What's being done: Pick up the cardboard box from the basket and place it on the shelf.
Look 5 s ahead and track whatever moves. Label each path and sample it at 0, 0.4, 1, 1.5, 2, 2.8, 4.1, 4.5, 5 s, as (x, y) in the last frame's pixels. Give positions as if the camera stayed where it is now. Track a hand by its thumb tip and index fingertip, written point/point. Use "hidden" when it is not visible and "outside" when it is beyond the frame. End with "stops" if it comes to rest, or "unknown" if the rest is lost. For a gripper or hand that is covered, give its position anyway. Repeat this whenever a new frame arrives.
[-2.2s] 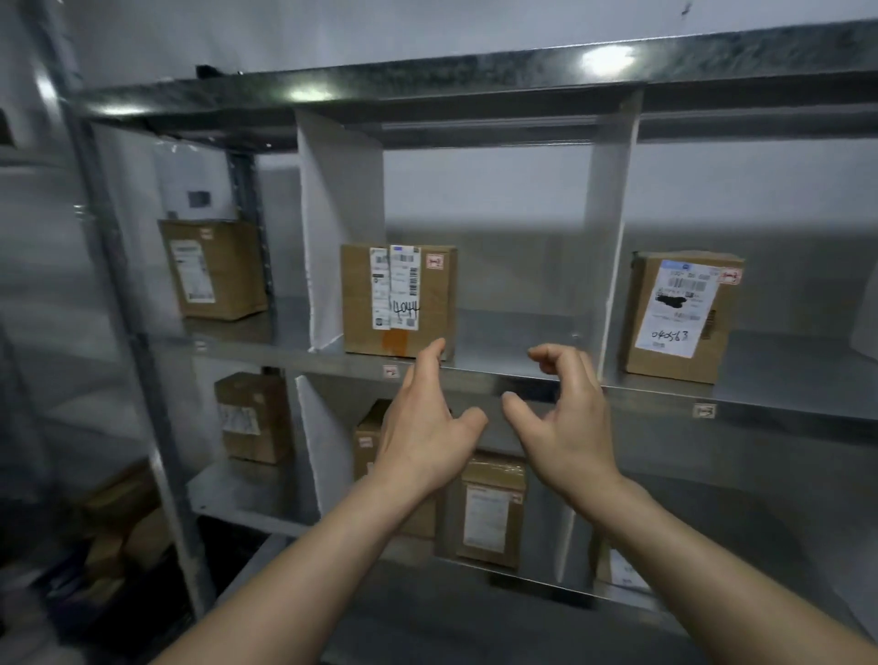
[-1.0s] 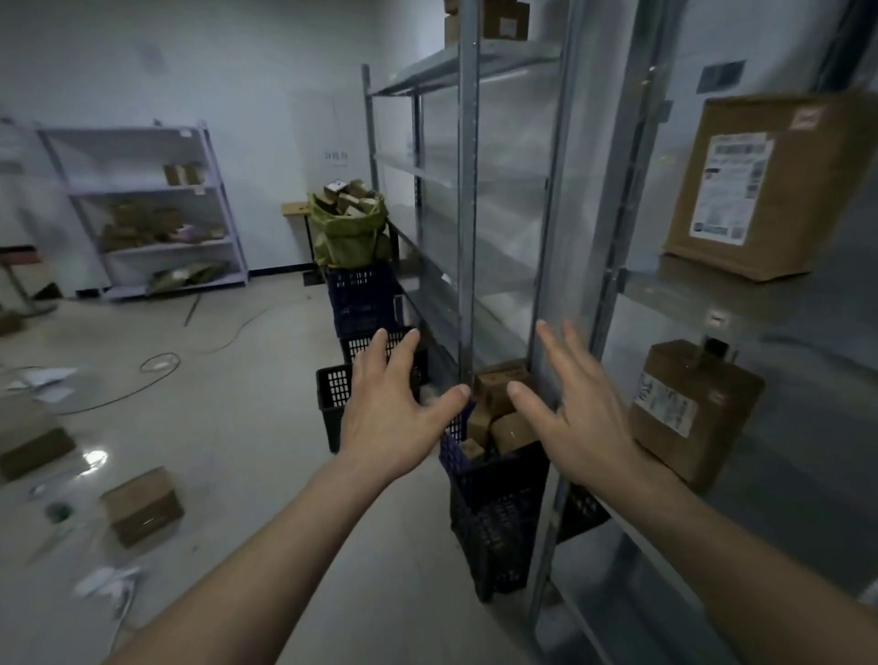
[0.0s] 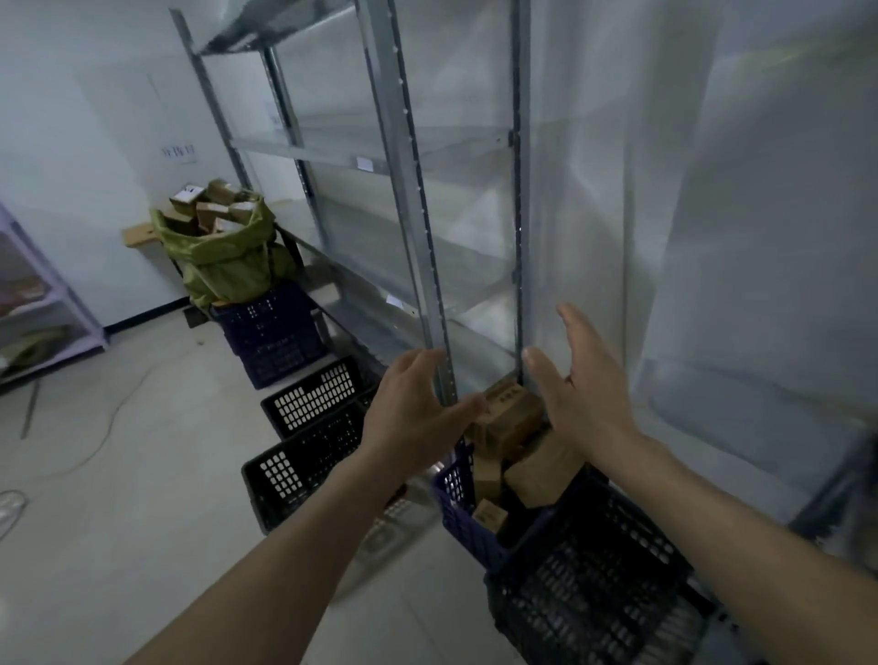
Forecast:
left hand: (484, 392)/(445, 343) (485, 304)/(465, 277) (487, 316)/(489, 302) (488, 371)/(488, 363) (493, 409)/(489, 403) (499, 427)/(495, 420) (544, 434)/(530, 446) (527, 444)/(525, 450) (531, 421)/(535, 439)
right hand: (526, 345)/(560, 299) (502, 274)/(533, 248) (503, 286)/(538, 281) (505, 355)/(533, 350) (501, 411)/(514, 400) (498, 439)/(508, 428) (559, 461)/(561, 454) (561, 471)/(548, 475) (597, 457)/(574, 456)

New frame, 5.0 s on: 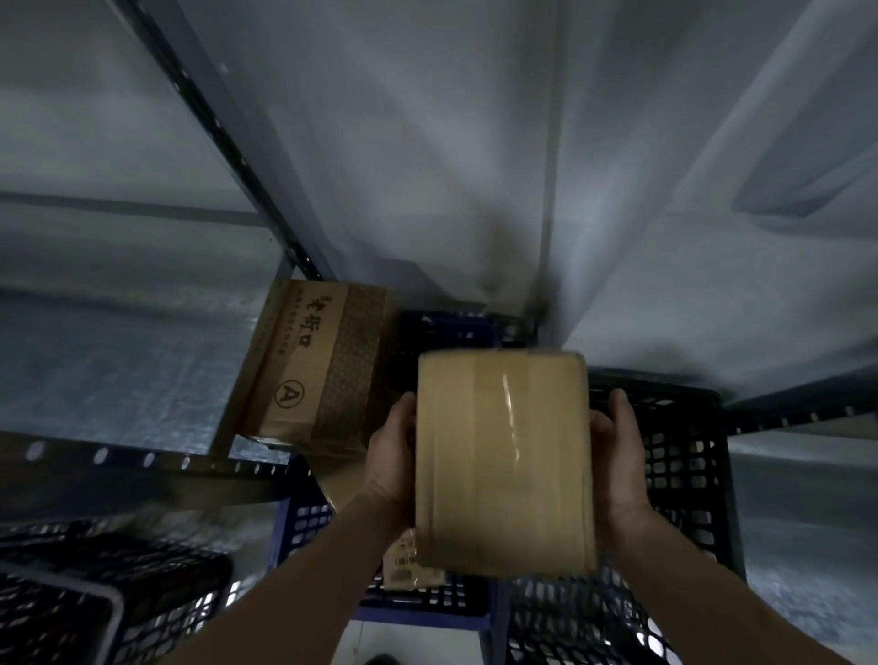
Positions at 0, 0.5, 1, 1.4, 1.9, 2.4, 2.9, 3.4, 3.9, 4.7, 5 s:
plain cardboard box with red-topped label: (503, 461) (490, 527) (501, 524) (506, 490) hidden hidden hidden hidden hidden hidden hidden
left hand: (419, 398)/(446, 423) (457, 495)/(455, 485) (491, 510)/(465, 476) (470, 462)/(445, 428) unknown
right hand: (612, 392)/(568, 424) (541, 473)/(527, 479) (536, 479)/(526, 476) (555, 436)/(543, 427) unknown

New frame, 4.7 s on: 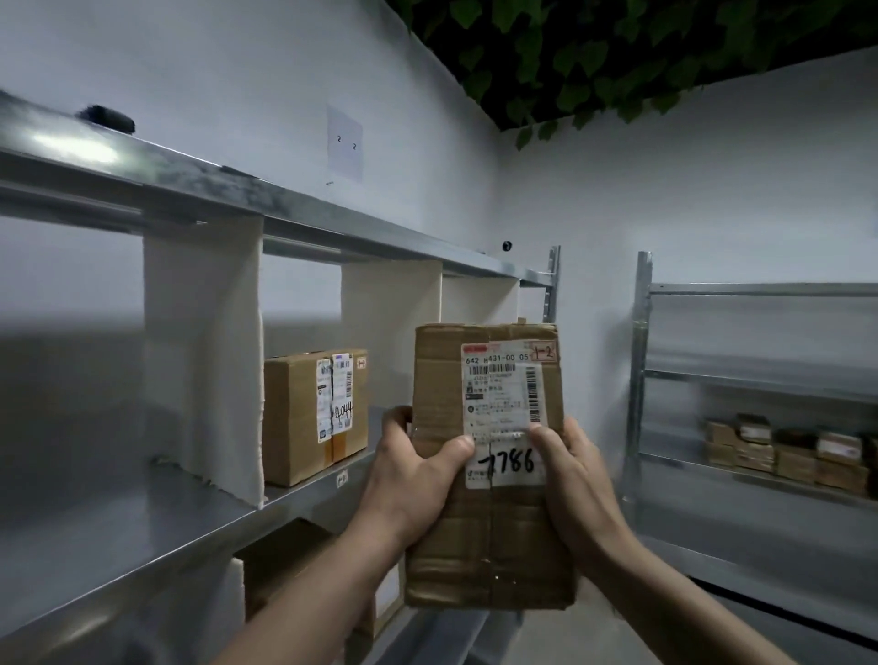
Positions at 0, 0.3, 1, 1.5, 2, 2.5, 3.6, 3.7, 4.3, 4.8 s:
plain cardboard box with red-topped label: (490, 465) (501, 415) (454, 370) (438, 375) (410, 371) (397, 370) (435, 364) (435, 364) hidden hidden
left hand: (469, 434)/(437, 417) (497, 395)/(460, 381) (457, 361)/(425, 350) (443, 370)/(417, 357) (406, 379)/(379, 356) (392, 382)/(366, 360) (409, 420)/(374, 383) (386, 447)/(338, 405) unknown
right hand: (525, 421)/(519, 408) (528, 382)/(518, 370) (475, 351)/(466, 345) (451, 356)/(443, 354) (422, 362)/(414, 357) (409, 361)/(401, 356) (428, 398)/(414, 367) (414, 418)/(396, 379) outside unknown

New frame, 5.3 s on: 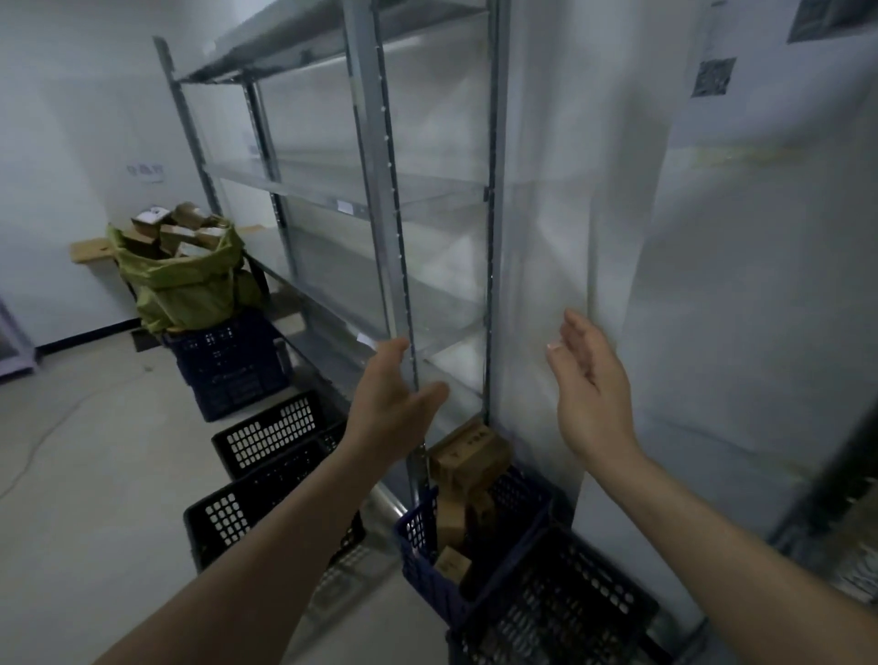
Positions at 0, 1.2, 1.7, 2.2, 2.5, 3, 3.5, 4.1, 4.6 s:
cardboard box with printed Chinese characters: (469, 457) (469, 457) (469, 457) (469, 457) (469, 455) (499, 478) (501, 487) (496, 489) (496, 482)
left hand: (439, 385)/(412, 340) (475, 383)/(466, 375) (475, 417)/(472, 405) (480, 467)/(479, 445) (478, 475)/(475, 460) (477, 452)/(476, 460) (482, 443)/(482, 449) (477, 462)/(483, 464) (488, 453)/(486, 449)
right hand: (551, 341)/(566, 308) (524, 364)/(540, 359) (505, 411)/(520, 416) (491, 446)/(510, 464) (483, 454)/(492, 462) (540, 483)/(521, 481) (545, 473)/(528, 467) (531, 488)/(522, 485) (520, 469)/(522, 476)

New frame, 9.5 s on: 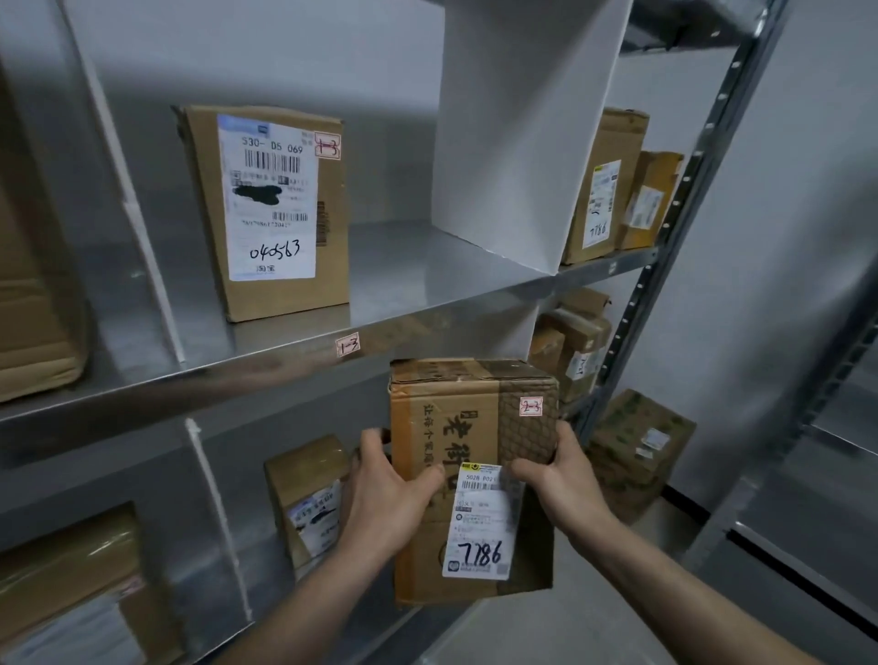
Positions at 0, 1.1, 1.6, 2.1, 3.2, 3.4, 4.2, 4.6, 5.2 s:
cardboard box with printed Chinese characters: (473, 481) (441, 413) (436, 410) (438, 399) hidden hidden hidden hidden hidden
left hand: (445, 464)/(405, 436) (418, 446)/(396, 426) (408, 431)/(389, 412) (437, 442)/(374, 423) unknown
right hand: (501, 471)/(523, 428) (468, 431)/(466, 395) (454, 422)/(453, 383) (469, 427)/(475, 379) unknown

